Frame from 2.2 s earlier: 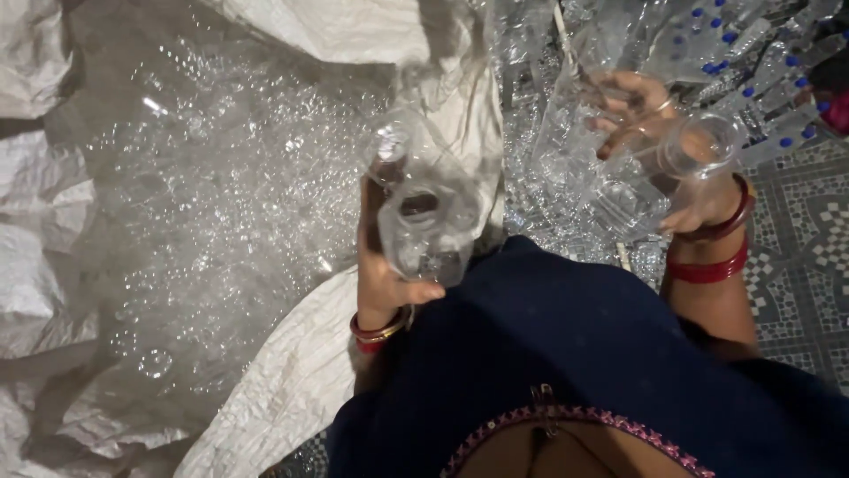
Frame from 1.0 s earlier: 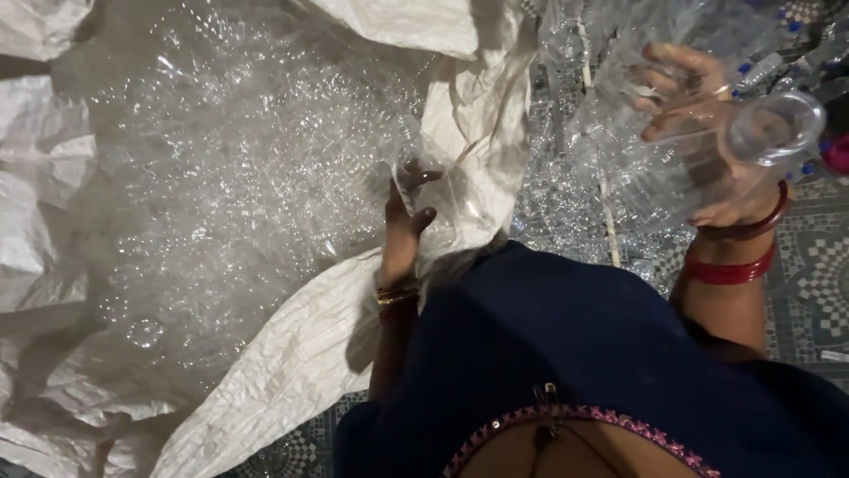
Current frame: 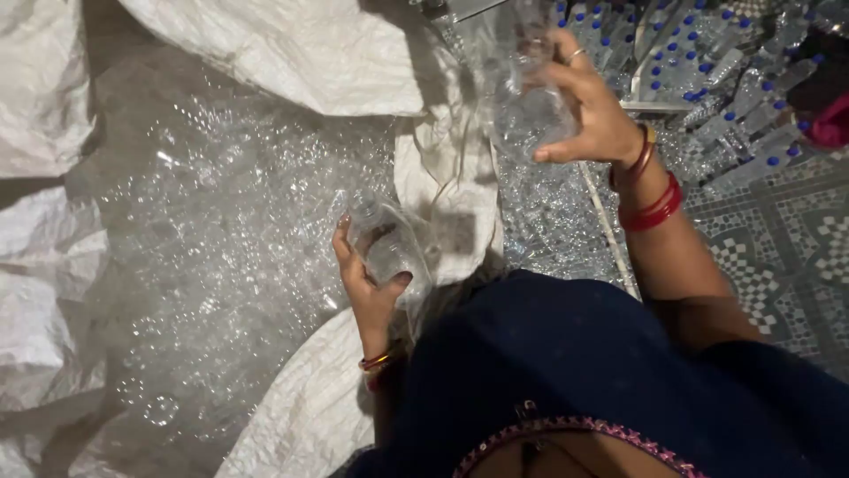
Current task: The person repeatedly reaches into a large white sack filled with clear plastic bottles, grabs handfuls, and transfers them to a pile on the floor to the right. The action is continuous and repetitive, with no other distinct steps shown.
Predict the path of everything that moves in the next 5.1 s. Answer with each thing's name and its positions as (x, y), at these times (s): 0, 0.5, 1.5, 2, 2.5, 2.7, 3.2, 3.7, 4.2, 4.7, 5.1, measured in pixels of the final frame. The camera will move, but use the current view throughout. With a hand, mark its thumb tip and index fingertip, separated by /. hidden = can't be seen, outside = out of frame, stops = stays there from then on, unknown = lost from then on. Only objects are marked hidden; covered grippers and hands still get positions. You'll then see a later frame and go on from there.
bunch of clear plastic bottles: (541, 90) (536, 89) (579, 49) hidden hidden hidden hidden hidden hidden hidden hidden
bunch of clear plastic bottles: (387, 247) (384, 237) (443, 257) (425, 292) (427, 300) (392, 299) (468, 206) (464, 220) (489, 233) (500, 242) hidden
left hand: (412, 271)/(382, 225) (429, 286)/(390, 224) (475, 342)/(459, 266) (432, 379)/(438, 289) (342, 362)/(364, 282) (310, 360)/(351, 252) (377, 216)/(476, 177) (481, 281)/(487, 214) (505, 278)/(485, 214) (511, 288)/(493, 218) (508, 204)/(579, 222)
right hand: (538, 154)/(520, 88) (549, 126)/(544, 54) (616, 38)/outside (556, 68)/outside (505, 202)/(502, 154) (554, 162)/(565, 116) (561, 209)/(588, 138) (568, 115)/(559, 71) (606, 69)/(683, 5) (587, 44)/outside (573, 231)/(557, 133)

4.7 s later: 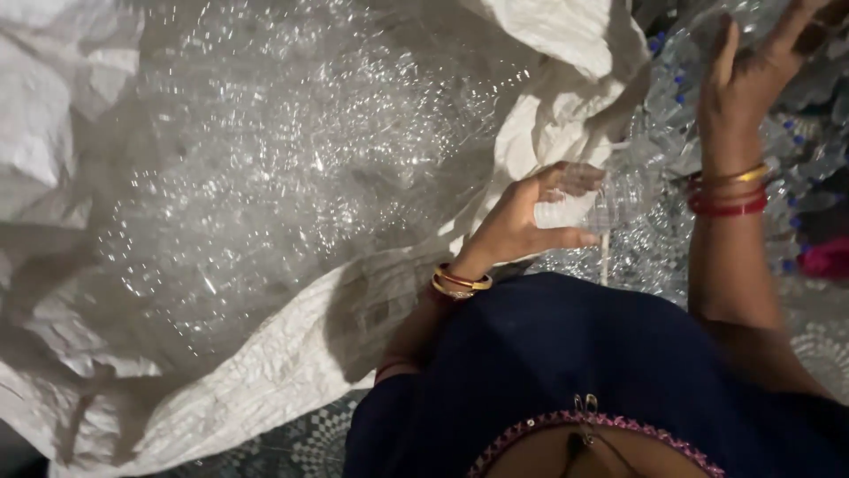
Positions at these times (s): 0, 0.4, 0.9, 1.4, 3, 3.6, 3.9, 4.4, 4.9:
left hand: (592, 246)/(596, 175) (632, 158)/(715, 191) (445, 183)/(435, 150) (668, 179)/(652, 67) (354, 210)/(340, 211) (394, 227)/(360, 223) (402, 239)/(381, 240) (340, 216)/(325, 208) (365, 235)/(378, 178)
right hand: (728, 55)/(815, 10) (705, 199)/(715, 104) (633, 181)/(715, 100) (678, 165)/(781, 70) (452, 25)/(461, 25) (360, 141)/(389, 115) (360, 146)/(382, 115) (379, 141)/(391, 125) (428, 201)/(414, 154)

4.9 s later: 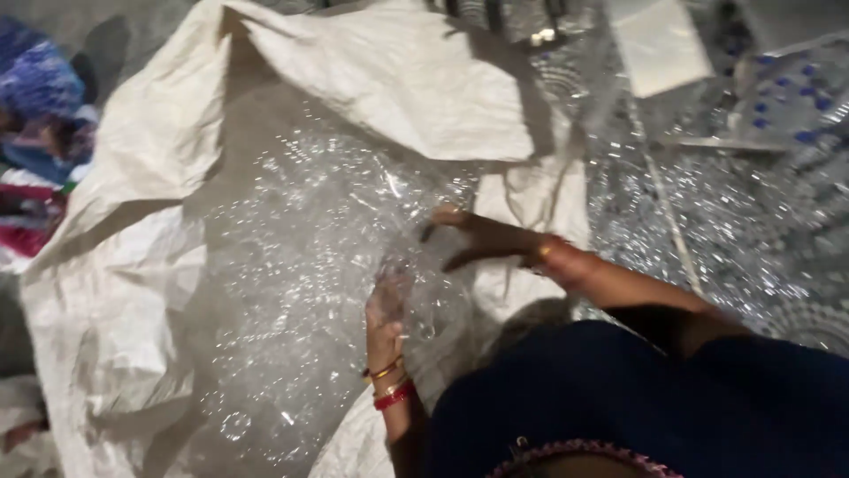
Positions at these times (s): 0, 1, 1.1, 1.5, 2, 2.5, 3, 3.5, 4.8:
bunch of clear plastic bottles: (414, 266) (642, 231) (652, 249) (649, 190) (613, 162) hidden hidden hidden hidden
left hand: (399, 323)/(398, 271) (611, 296)/(623, 216) (621, 306)/(639, 240) (596, 159)/(613, 99) (620, 156)/(639, 94) (604, 192)/(650, 174) (488, 206)/(445, 174) (441, 334)/(381, 328) (461, 309)/(448, 263)
right hand: (443, 277)/(421, 242) (663, 154)/(642, 123) (655, 142)/(636, 124) (739, 170)/(703, 89) (674, 206)/(667, 117) (766, 140)/(847, 73) (645, 173)/(691, 90) (681, 149)/(787, 87) (496, 204)/(509, 157)

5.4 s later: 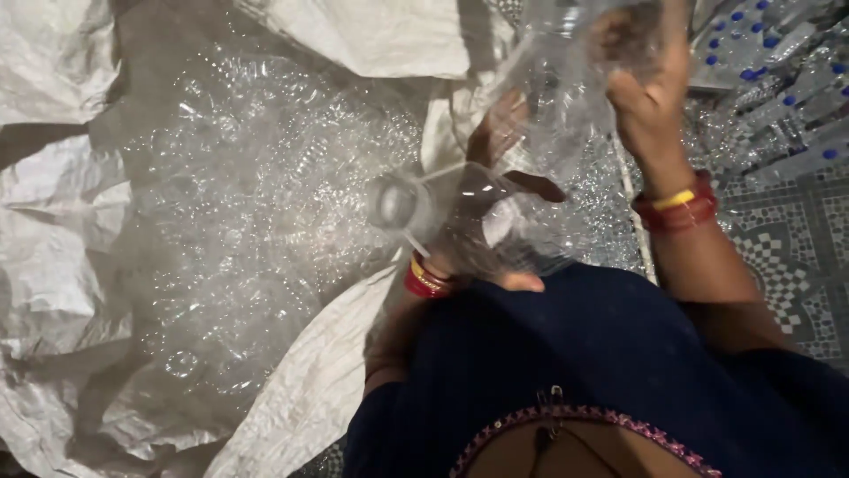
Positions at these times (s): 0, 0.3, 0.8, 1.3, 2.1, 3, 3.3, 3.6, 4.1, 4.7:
bunch of clear plastic bottles: (471, 212) (507, 170) (564, 82) (578, 39) hidden hidden hidden hidden hidden hidden
left hand: (540, 291)/(489, 150) (573, 250)/(533, 119) (608, 155)/(529, 48) (601, 98)/(518, 45) (389, 280)/(338, 278) (389, 283)/(388, 283) (383, 300)/(373, 266) (502, 226)/(487, 127) (327, 312)/(275, 326) (299, 304)/(285, 304)
right hand: (599, 63)/outside (610, 34)/outside (581, 41)/outside (617, 59)/outside (594, 33)/outside (602, 10)/outside (578, 30)/outside (522, 210)/(537, 94) (565, 69)/outside (568, 175)/(613, 98)

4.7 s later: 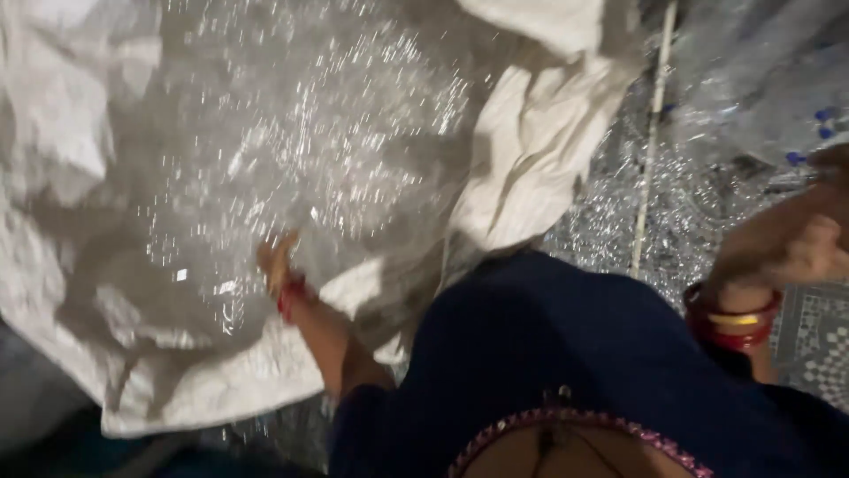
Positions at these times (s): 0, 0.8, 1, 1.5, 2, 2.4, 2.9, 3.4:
bunch of clear plastic bottles: hidden hidden hidden (253, 158) (259, 148) (449, 196) (486, 121) (506, 103)
bunch of clear plastic bottles: hidden hidden hidden hidden (329, 43) (618, 92) (652, 62) (654, 29)
left hand: (308, 214)/(292, 210) (316, 176)/(293, 170) (317, 169)/(299, 163) (281, 166)/(283, 154) (304, 164)/(321, 122) (461, 194)/(488, 109) (532, 187)/(547, 109) (510, 128)/(545, 93)
right hand: (675, 147)/(752, 86) (344, 129)/(326, 87) (347, 125)/(352, 88) (287, 25)/(301, 19) (330, 112)/(310, 16) (600, 218)/(601, 108) (654, 110)/(671, 18) (658, 51)/(691, 6)

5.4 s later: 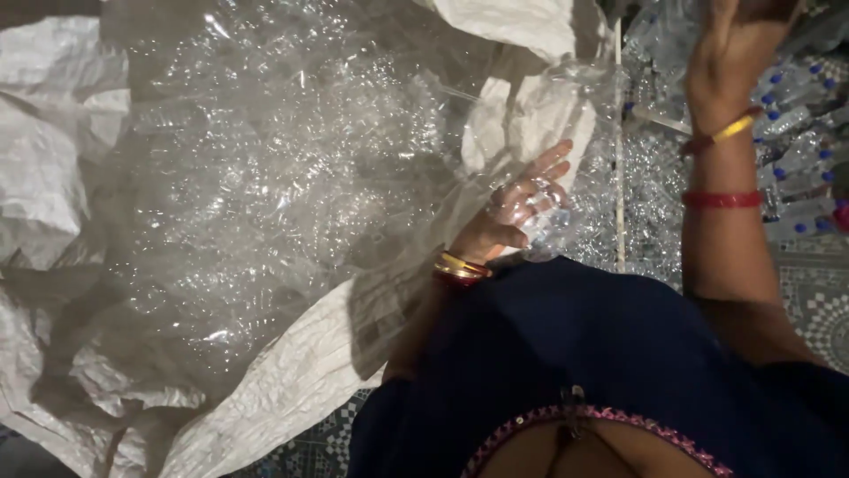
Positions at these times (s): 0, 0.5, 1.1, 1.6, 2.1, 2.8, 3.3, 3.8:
bunch of clear plastic bottles: (531, 166) (530, 170) (514, 189) (614, 127) hidden hidden hidden hidden
left hand: (522, 244)/(555, 170) (489, 237)/(570, 168) (463, 233)/(514, 191) (622, 214)/(623, 166) (617, 107)/(573, 43) (325, 263)/(285, 277) (321, 273)/(310, 274) (272, 300)/(275, 284)

